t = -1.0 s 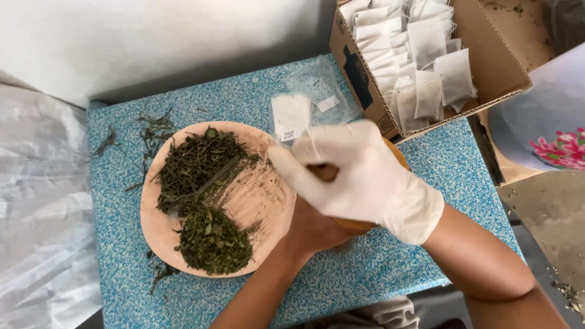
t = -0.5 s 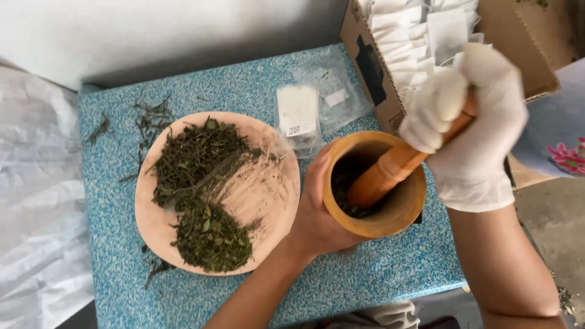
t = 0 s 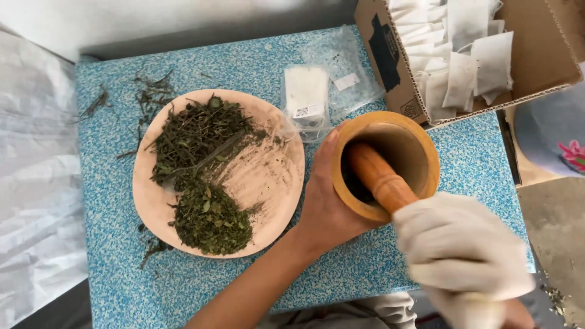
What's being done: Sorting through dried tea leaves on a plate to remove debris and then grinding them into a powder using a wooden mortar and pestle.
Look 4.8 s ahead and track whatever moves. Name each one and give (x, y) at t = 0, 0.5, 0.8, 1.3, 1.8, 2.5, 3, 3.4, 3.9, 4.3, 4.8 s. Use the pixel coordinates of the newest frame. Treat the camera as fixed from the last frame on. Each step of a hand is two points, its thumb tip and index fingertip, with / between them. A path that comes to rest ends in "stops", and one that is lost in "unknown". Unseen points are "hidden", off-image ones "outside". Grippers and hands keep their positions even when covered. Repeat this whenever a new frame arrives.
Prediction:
wooden pestle: (402, 201) (376, 150) (400, 118) (423, 139) (432, 181) (428, 157) (426, 141) (432, 192) (372, 141) (437, 144) (433, 191)
left hand: (397, 211)/(332, 137) (398, 214)/(335, 135) (402, 211)/(343, 135) (396, 208)/(342, 141) (396, 208)/(345, 140) (374, 199)/(337, 143) (396, 207)/(343, 136) (395, 212)/(349, 138) (397, 211)/(331, 138) (399, 210)/(330, 131) (400, 210)/(331, 130)
right hand: (405, 269)/(438, 272) (313, 63)/(325, 123) (392, 41)/(399, 69) (518, 52)/(478, 98) (533, 204)/(515, 222) (307, 190)/(312, 191) (515, 56)/(488, 89) (511, 281)/(483, 270) (295, 56)/(334, 96) (565, 63)/(534, 126) (536, 261)/(498, 258)

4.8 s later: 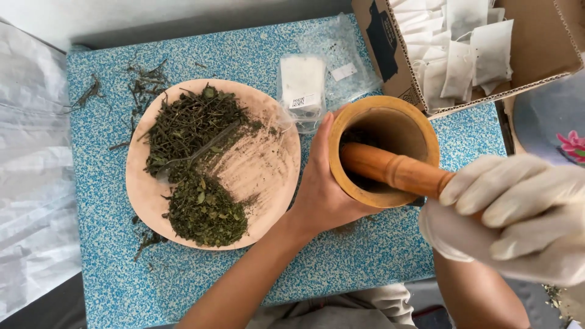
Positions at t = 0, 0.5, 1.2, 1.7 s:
wooden pestle: (428, 181) (308, 168) (433, 124) (435, 170)
left hand: (395, 202)/(325, 119) (371, 171)/(357, 117) (390, 205)/(325, 119) (391, 203)/(322, 119)
right hand: (530, 250)/(493, 248) (251, 152)/(300, 165) outside/(523, 95) outside/(513, 236)

